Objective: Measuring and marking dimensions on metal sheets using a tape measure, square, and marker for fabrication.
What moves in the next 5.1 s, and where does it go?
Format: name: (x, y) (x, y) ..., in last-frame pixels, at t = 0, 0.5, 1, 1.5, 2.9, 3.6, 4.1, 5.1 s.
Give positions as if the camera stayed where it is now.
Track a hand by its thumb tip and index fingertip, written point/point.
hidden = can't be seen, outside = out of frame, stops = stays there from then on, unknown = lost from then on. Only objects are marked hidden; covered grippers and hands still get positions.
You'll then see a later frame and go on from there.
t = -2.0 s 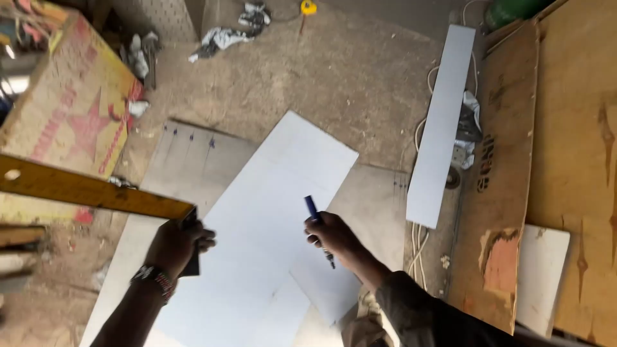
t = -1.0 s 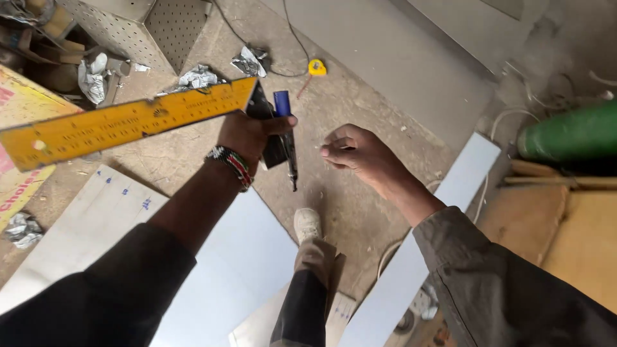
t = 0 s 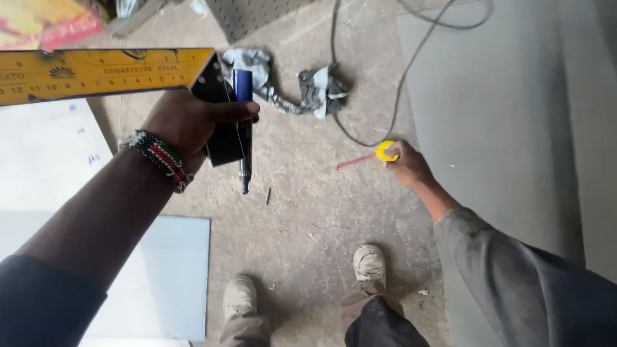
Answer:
yellow try square with black handle: (101, 72) (153, 149) (158, 163) (127, 174) outside outside (21, 345) outside
black marker with blue cap: (244, 130) (250, 165) (246, 175) (222, 186) outside outside outside (22, 338)
yellow tape measure with red strap: (388, 151) (382, 149) (383, 152) (345, 137) outside outside outside outside
left hand: (267, 113)/(238, 101) (253, 149)/(242, 148) (248, 160)/(234, 159) (222, 167)/(209, 170) outside outside outside outside/(15, 345)
right hand: (385, 164)/(389, 153) (378, 157)/(379, 134) (378, 162)/(384, 144) (334, 151)/(344, 128) outside outside outside outside

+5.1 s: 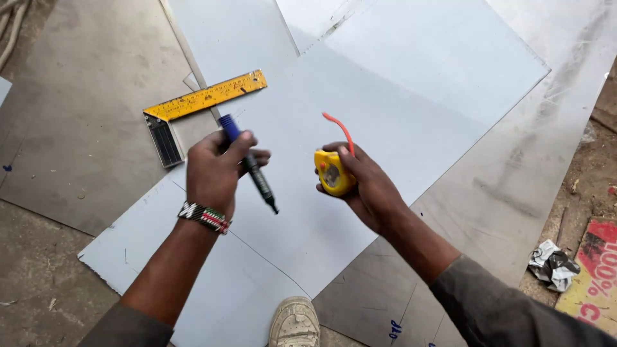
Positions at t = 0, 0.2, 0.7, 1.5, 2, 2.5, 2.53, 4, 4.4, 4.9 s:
black marker with blue cap: (249, 162) (296, 155) (451, 170) (481, 200) (576, 165) (537, 150) (541, 146) (504, 136) (497, 142) (495, 143)
yellow tape measure with red strap: (334, 172) (328, 169) (417, 174) (443, 203) (387, 269) (383, 271) (379, 276) (339, 273) stops
left hand: (250, 133)/(251, 138) (296, 123)/(299, 127) (384, 130)/(411, 134) (439, 215)/(440, 188) (416, 253)/(406, 256) (414, 254)/(413, 260) (412, 255)/(411, 263) (355, 240)/(345, 254) stops
right hand: (341, 149)/(325, 146) (308, 154)/(307, 156) (448, 165)/(429, 158) (450, 193)/(450, 191) (578, 130)/(577, 142) (524, 131)/(527, 136) (524, 128)/(527, 133) (480, 136)/(494, 140) (473, 145)/(477, 147) (473, 147)/(475, 148)

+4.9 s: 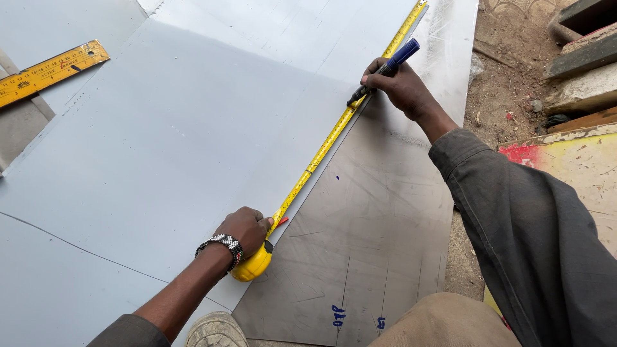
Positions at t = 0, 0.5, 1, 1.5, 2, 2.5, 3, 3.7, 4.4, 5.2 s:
black marker with blue cap: (384, 71) (385, 69) (394, 64) (406, 49) outside outside outside outside outside outside
yellow tape measure with red strap: (254, 263) (253, 263) (254, 263) (237, 255) (164, 240) (89, 173) outside (49, 162) (55, 157) (55, 161)
left hand: (270, 221)/(255, 236) (269, 220)/(256, 237) (270, 220)/(254, 235) (259, 210)/(260, 228) (183, 186)/(176, 212) (98, 123)/(113, 149) (23, 132)/(39, 154) (59, 106)/(70, 123) (51, 106)/(49, 126) (56, 110)/(52, 133)
right hand: (364, 81)/(367, 82) (366, 77)/(368, 79) (374, 69)/(375, 72) (387, 40)/(397, 40) (310, 6)/outside outside outside outside outside outside

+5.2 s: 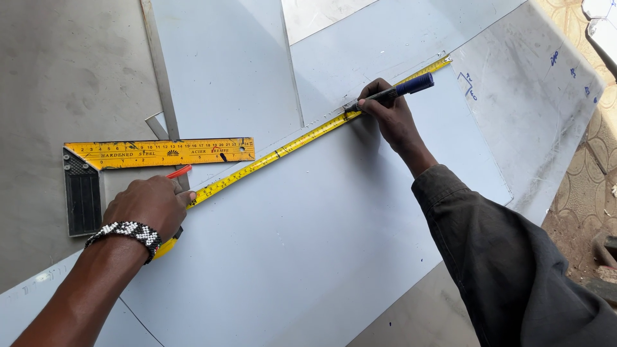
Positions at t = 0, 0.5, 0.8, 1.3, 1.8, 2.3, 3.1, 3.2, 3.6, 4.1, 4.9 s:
black marker with blue cap: (389, 93) (388, 96) (391, 99) (383, 192) (358, 234) outside hidden hidden hidden (336, 131) (232, 227)
yellow tape measure with red strap: (167, 244) (167, 245) (167, 245) (165, 248) (203, 302) outside (184, 222) (175, 220) (157, 214) (290, 158) (313, 164)
left hand: (191, 196)/(172, 208) (193, 196)/(171, 207) (192, 196)/(176, 205) (190, 196)/(181, 198) (226, 243)/(231, 258) outside outside outside outside outside (94, 241)/(90, 244)
right hand: (361, 104)/(364, 103) (361, 104)/(362, 105) (363, 100)/(362, 100) (365, 174)/(361, 164) (339, 220)/(345, 207) outside unknown

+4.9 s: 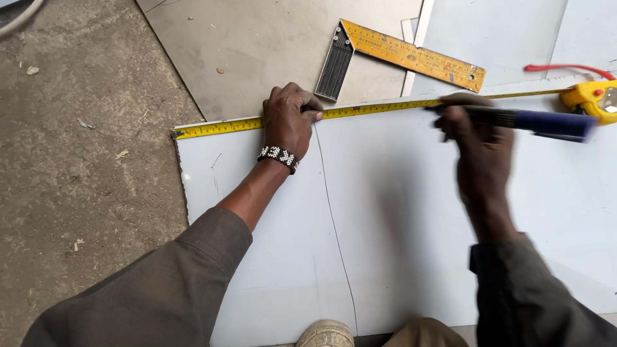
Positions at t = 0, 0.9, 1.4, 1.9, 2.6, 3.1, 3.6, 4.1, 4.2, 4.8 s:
black marker with blue cap: (509, 119) (426, 123) (595, 105) (542, 191) (490, 284) (382, 306) (456, 252) (519, 265) (533, 268) (496, 291)
yellow tape measure with red strap: (595, 101) (588, 106) (578, 112) (533, 195) (479, 289) (371, 298) (447, 272) (516, 289) (533, 290) (571, 305)
large pale blue rectangular metal sheet: (429, 207) (429, 207) (429, 207) (443, 212) (514, 163) (490, 149) stops
left hand: (318, 115)/(319, 113) (320, 113)/(319, 113) (315, 130)/(321, 132) (202, 265)/(166, 262) (197, 171)/(172, 157) (363, 274)/(359, 255) (202, 222)/(206, 219) (304, 224)/(315, 224) (311, 222)/(321, 228) (347, 225)/(348, 227)
right hand: (448, 109)/(449, 97) (385, 116)/(384, 109) (561, 112)/(608, 95) (531, 202)/(555, 180) (478, 294)/(498, 276) (351, 321)/(381, 279) (451, 274)/(463, 240) (507, 277)/(524, 260) (529, 279)/(539, 261) (468, 282)/(454, 261)

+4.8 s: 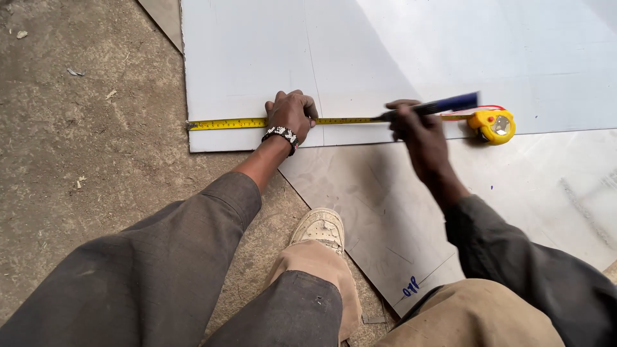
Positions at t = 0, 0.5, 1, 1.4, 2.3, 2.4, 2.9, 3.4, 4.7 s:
black marker with blue cap: (426, 108) (378, 125) (482, 116) (485, 102) (378, 71) (376, 70) (381, 77) (421, 79) outside
yellow tape measure with red strap: (493, 125) (491, 126) (505, 126) (471, 100) (368, 68) (365, 68) (363, 72) (370, 73) (370, 73)
left hand: (315, 123)/(315, 122) (312, 124)/(313, 121) (309, 124)/(314, 122) (326, 107)/(334, 105) outside outside outside outside outside
right hand: (403, 106)/(393, 100) (349, 125)/(349, 120) (453, 114)/(473, 89) (457, 102)/(486, 91) (372, 84)/(375, 56) (368, 76)/(375, 53) (374, 82)/(381, 60) (403, 83)/(422, 68) outside

